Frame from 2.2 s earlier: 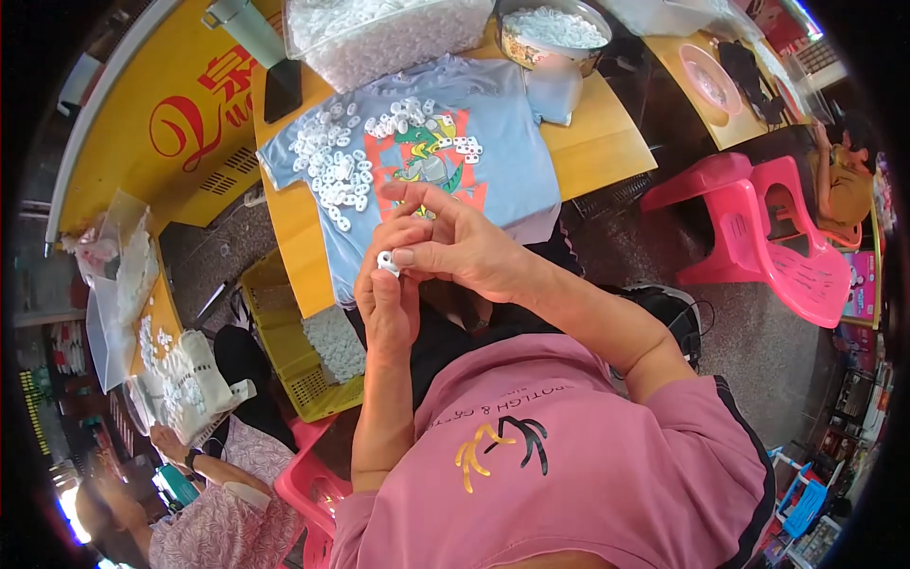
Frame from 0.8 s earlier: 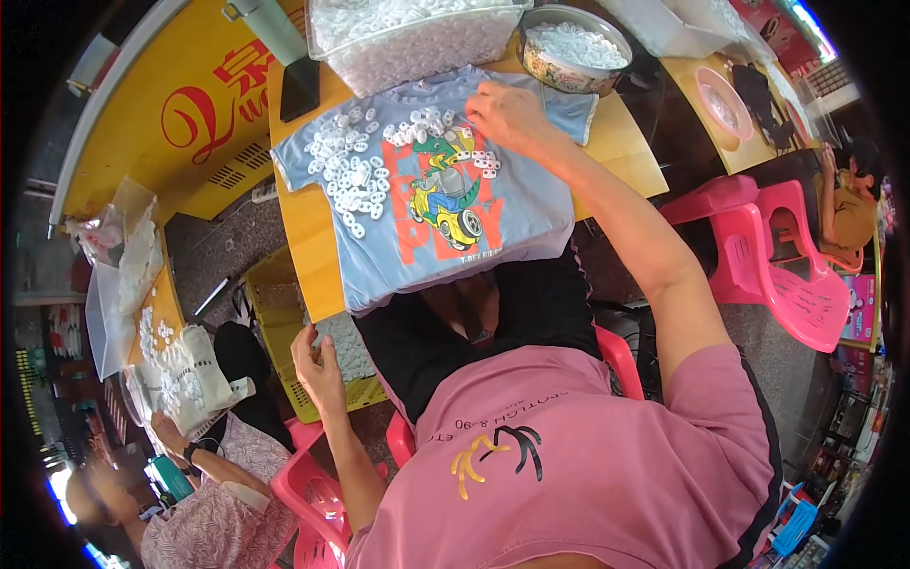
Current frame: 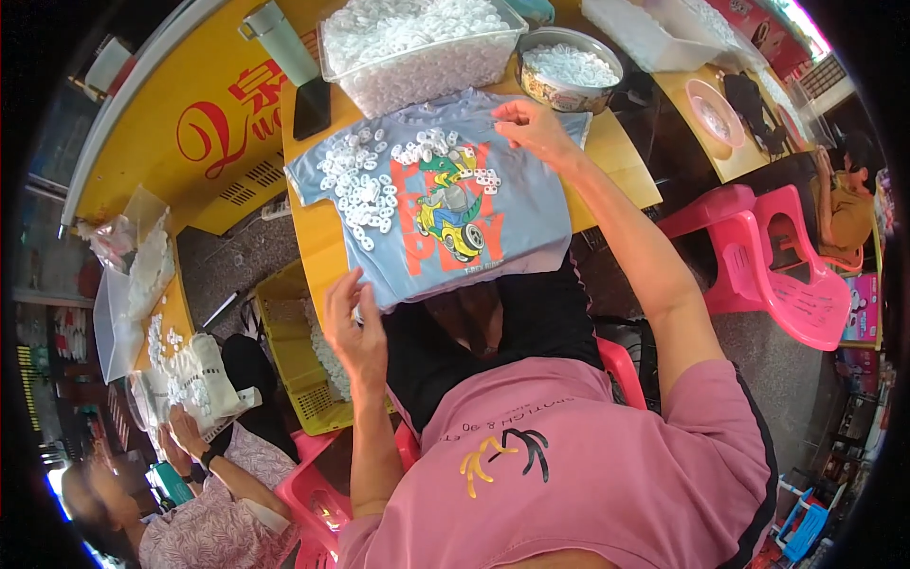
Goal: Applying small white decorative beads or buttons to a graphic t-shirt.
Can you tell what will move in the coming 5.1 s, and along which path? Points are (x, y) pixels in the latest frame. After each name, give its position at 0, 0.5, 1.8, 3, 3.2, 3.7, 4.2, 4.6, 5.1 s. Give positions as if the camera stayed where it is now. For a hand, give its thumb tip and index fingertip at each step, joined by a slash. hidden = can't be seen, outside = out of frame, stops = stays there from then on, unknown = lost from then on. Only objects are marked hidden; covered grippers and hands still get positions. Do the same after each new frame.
tiny translucent part: hidden (514, 141) (492, 160) (485, 167) stops
left hand: (366, 289)/(358, 271) (467, 199)/(467, 186) (492, 170)/(491, 163) (486, 174)/(484, 168) (483, 175)/(482, 169) (482, 174)/(482, 169) (485, 174)/(484, 177) (485, 177)/(479, 179) (483, 176)/(477, 178)
right hand: (498, 127)/(495, 121) (522, 136)/(514, 135) (498, 161)/(489, 154) (492, 162)/(488, 164) (495, 164)/(490, 164) (494, 170)/(488, 159) (498, 165)/(488, 154) (497, 168)/(492, 172) (495, 173)/(491, 180)

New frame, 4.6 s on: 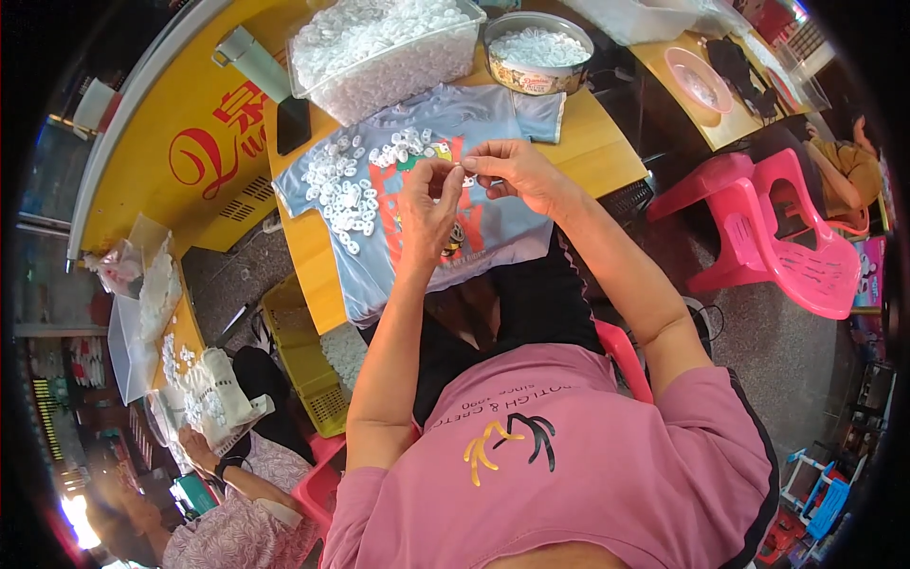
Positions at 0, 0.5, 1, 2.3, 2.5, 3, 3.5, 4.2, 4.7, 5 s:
right hand: (469, 160)/(466, 164) (468, 165)/(465, 172) (468, 165)/(464, 171) (468, 166)/(459, 142) (467, 165)/(460, 140) (462, 165)/(453, 140) (459, 167)/(453, 167) (460, 167)/(457, 176) (466, 163)/(468, 166) (467, 161)/(466, 168)

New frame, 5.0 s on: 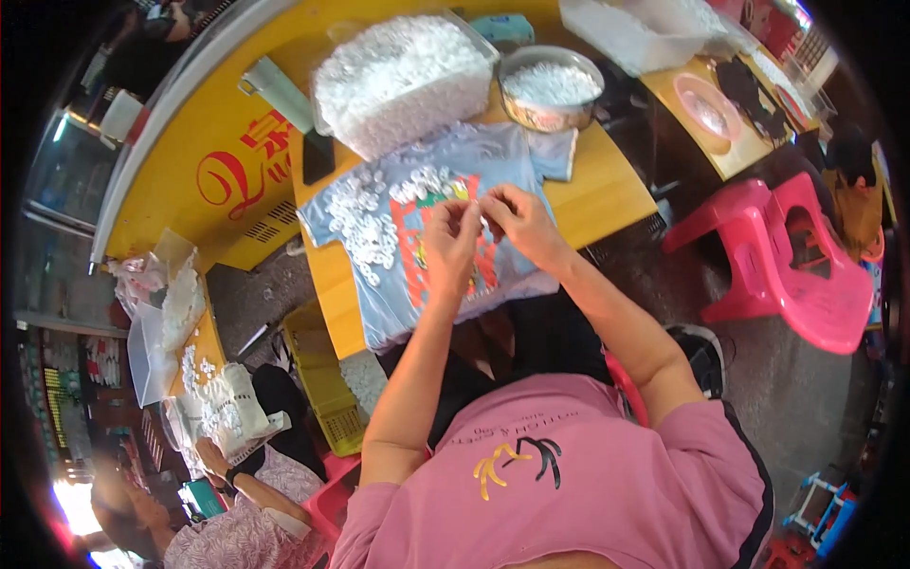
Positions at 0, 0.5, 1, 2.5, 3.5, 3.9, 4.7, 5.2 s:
tiny translucent part: (478, 202) (492, 211) (479, 203) (473, 207) (470, 208) (472, 210) (477, 222) (473, 214)
left hand: (476, 209)/(473, 207) (492, 216)/(486, 208) (476, 209)/(470, 205) (473, 212)/(472, 213) (483, 230)/(477, 229) (469, 215)/(464, 215) (475, 232)/(472, 221) (471, 223)/(468, 221)
right hand: (484, 203)/(484, 209) (496, 206)/(494, 214) (486, 202)/(492, 197) (478, 203)/(475, 208) (472, 208)/(473, 223) (480, 205)/(479, 213) (481, 215)/(482, 228) (477, 207)/(481, 221)

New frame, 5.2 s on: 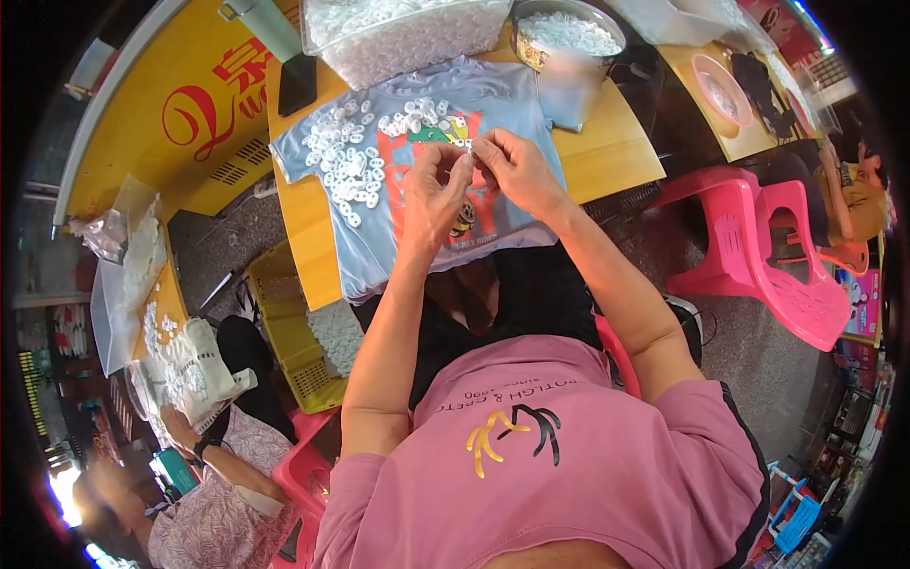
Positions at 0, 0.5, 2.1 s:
left hand: (469, 160)/(465, 158) (466, 156)/(464, 153) (443, 137)/(439, 133)
right hand: (477, 143)/(478, 160) (474, 147)/(483, 160) (509, 133)/(510, 134)

